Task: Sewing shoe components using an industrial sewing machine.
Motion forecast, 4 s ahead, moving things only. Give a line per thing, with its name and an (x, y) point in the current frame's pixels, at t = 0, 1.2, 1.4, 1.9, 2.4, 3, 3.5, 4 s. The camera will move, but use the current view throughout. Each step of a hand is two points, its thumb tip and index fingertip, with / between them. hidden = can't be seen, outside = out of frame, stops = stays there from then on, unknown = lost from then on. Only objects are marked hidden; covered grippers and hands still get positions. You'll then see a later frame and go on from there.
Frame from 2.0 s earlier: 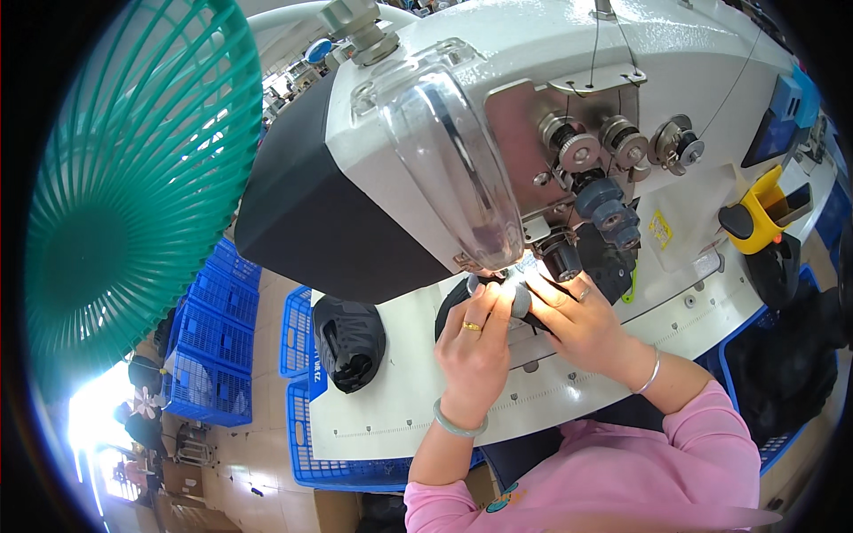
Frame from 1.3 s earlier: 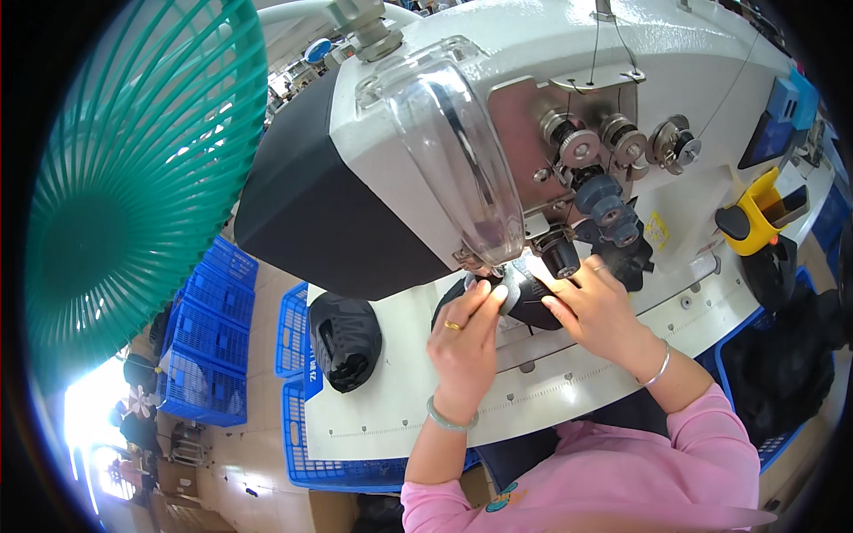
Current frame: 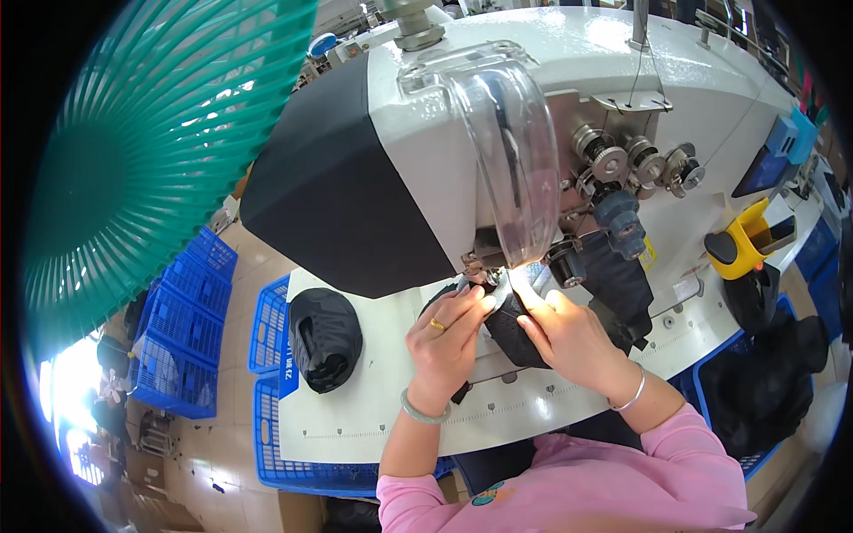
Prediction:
black shoe upper with toe trim: (522, 326) (521, 320) (523, 319) (532, 309) (523, 300) (514, 289) (508, 281) (498, 262)
left hand: (481, 310)/(486, 299) (474, 303)/(483, 292) (474, 305)/(485, 292) (481, 303)/(486, 292) (484, 312)/(478, 288) (500, 336)/(493, 298) (507, 331)/(498, 295) (449, 282)/(445, 263)
right hand: (521, 323)/(518, 289) (518, 311)/(522, 291) (521, 306)/(527, 289) (520, 281)/(531, 275) (533, 304)/(533, 284) (535, 295)/(523, 282) (534, 287)/(523, 275) (540, 282)/(541, 273)

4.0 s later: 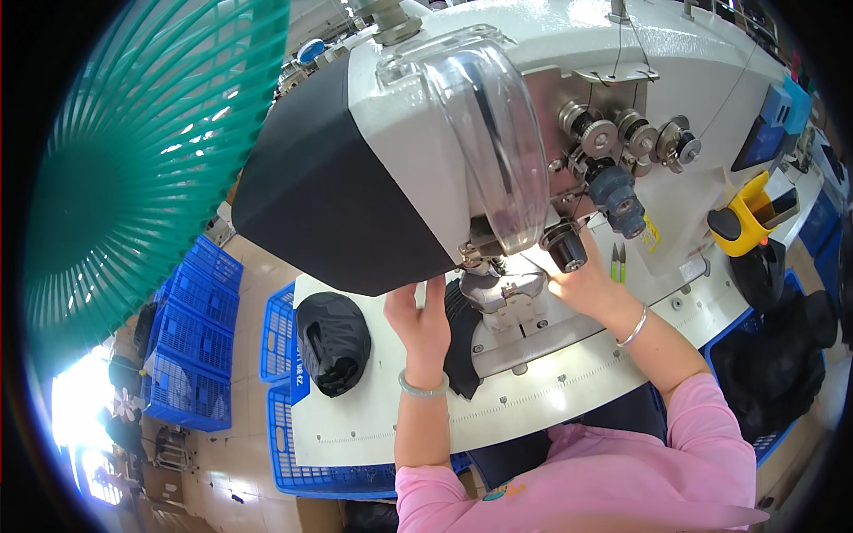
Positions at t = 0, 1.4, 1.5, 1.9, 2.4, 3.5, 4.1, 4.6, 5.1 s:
black shoe upper with toe trim: (500, 253) (539, 385) (539, 385) (539, 388) (543, 390) (554, 394) (554, 397) (558, 384) (560, 390)
left hand: (453, 277)/(447, 258) (499, 336)/(512, 343) (509, 347)/(518, 352) (493, 343)/(520, 340) (525, 361)/(529, 354) (522, 350)/(540, 353) (527, 351)/(545, 357) (508, 345)/(530, 346) (508, 346)/(536, 346)
right hand: (544, 271)/(544, 262) (524, 318)/(534, 348) (525, 320)/(534, 348) (533, 323)/(528, 350) (536, 336)/(533, 355) (541, 356)/(538, 360) (554, 358)/(539, 359) (564, 340)/(549, 349) (576, 342)/(558, 354)

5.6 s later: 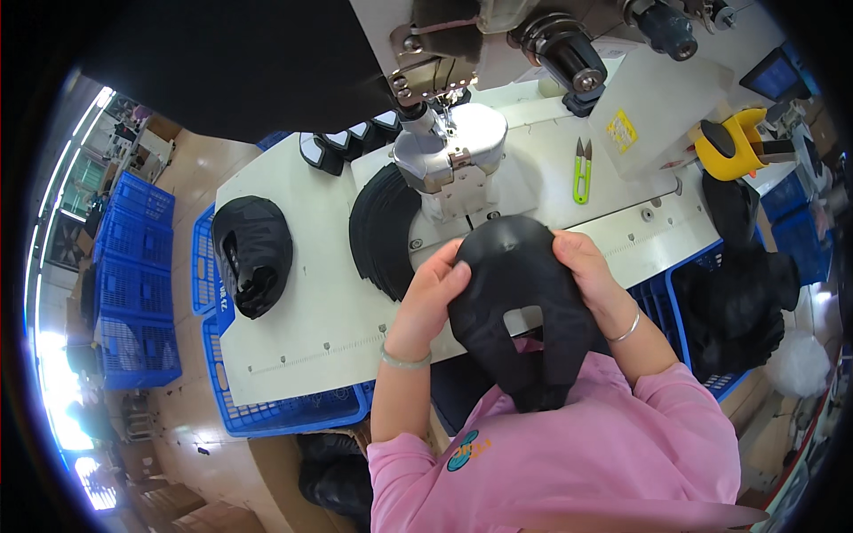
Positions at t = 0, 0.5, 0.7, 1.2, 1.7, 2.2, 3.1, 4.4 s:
black shoe upper with toe trim: (517, 296) (518, 304) (520, 305) (511, 305) (512, 306) (503, 316) outside outside
left hand: (462, 259)/(484, 249) (467, 305)/(476, 268) (487, 301)/(474, 251) (494, 293)/(494, 276) (496, 292)/(496, 271) (461, 277)/(479, 260) unknown
right hand: (554, 238)/(521, 243) (571, 269)/(533, 256) (561, 273)/(529, 264) (520, 304)/(508, 268) (523, 302)/(508, 271) (534, 291)/(500, 265) unknown

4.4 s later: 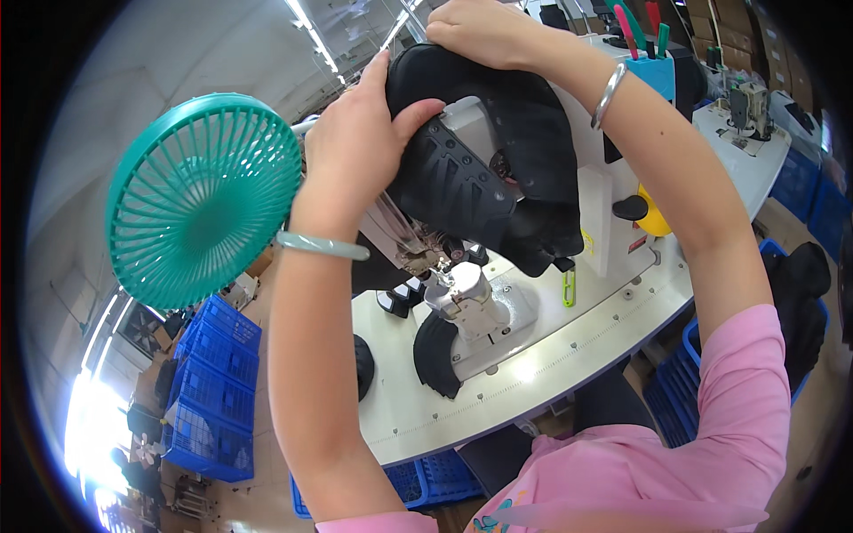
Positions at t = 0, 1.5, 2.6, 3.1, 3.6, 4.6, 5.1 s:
black shoe upper with toe trim: (480, 153) (542, 423) (529, 407) (528, 418) (531, 421) stops
left hand: (436, 110)/(383, 55) (504, 380)/(516, 383) (489, 364)/(508, 361) (503, 389)/(515, 379) (495, 386)/(510, 381) (510, 450)/(512, 434) (507, 452)/(509, 435)
right hand: (432, 46)/(435, 45) (547, 375)/(524, 383) (527, 353)/(516, 369) (534, 362)/(517, 381) (537, 362)/(521, 379) (563, 411)/(550, 403) (561, 412)/(550, 403)

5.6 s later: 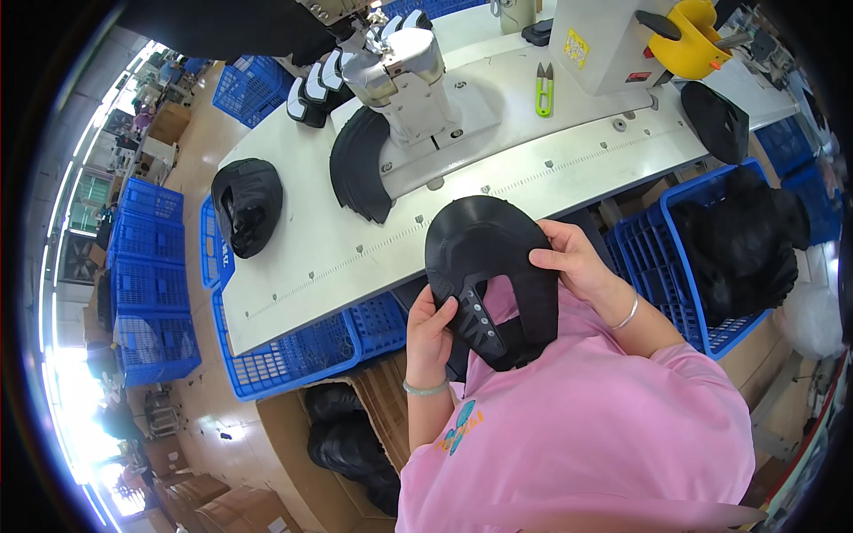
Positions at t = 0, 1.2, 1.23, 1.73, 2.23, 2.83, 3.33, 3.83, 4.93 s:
black shoe upper with toe trim: (489, 266) (234, 188) stops
black shoe upper: (714, 121) (714, 114) (713, 114) (719, 127) (575, 171) (405, 97) (413, 88) stops
curved black trim strip: (360, 163) (360, 163) (360, 163) (360, 163) (371, 166) (305, 136) (358, 109) (358, 106) (350, 126)
left hand: (453, 300)/(453, 274) (210, 226)/(201, 233) (209, 223)/(198, 229) (301, 155)/(294, 137) (383, 162)/(368, 129) (328, 147)/(315, 104) (380, 132)/(378, 92) (382, 118)/(384, 85) (375, 105)/(378, 81)
right hand: (530, 257)/(512, 235) (727, 127)/(746, 118) (725, 124)/(744, 117) (746, 121)/(749, 124) (661, 156)/(631, 135) (477, 117)/(441, 109) (475, 104)/(437, 93) (489, 95)/(432, 83) (492, 92)/(433, 84)

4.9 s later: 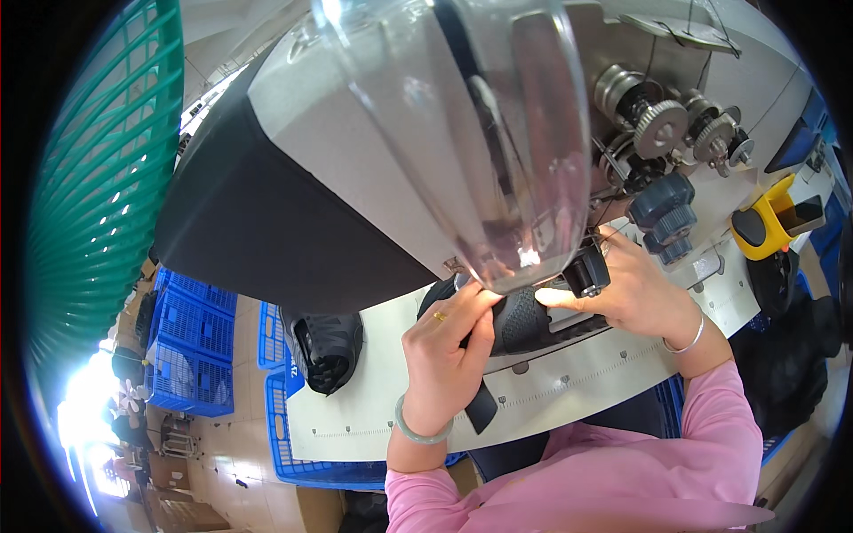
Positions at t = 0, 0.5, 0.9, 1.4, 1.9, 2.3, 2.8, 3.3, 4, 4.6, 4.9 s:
black shoe upper: (530, 320) (534, 314) (546, 294) (549, 308) (550, 312) (551, 303) (545, 290) (534, 280) stops
curved black trim strip: (475, 380) (478, 383) (490, 374) (485, 376) (495, 363) (502, 345) (532, 331) (518, 301) (537, 323) (529, 298) (539, 304)
left hand: (484, 317)/(489, 293) (491, 316)/(497, 291) (487, 307)/(494, 282) (487, 307)/(492, 286) (496, 307)/(492, 286) (459, 336)/(492, 298) (473, 332)/(498, 294) (477, 316)/(487, 288) (488, 321)/(502, 297) (486, 311)/(493, 287) (489, 314)/(497, 289)
right hand: (590, 303)/(541, 304) (591, 293)/(535, 291) (563, 325)/(533, 298) (541, 329)/(520, 292) (544, 319)/(526, 283) (555, 302)/(539, 274) (562, 317)/(539, 274) (558, 311)/(533, 304) (554, 318)/(537, 308) (555, 300)/(528, 298) (552, 306)/(525, 292)

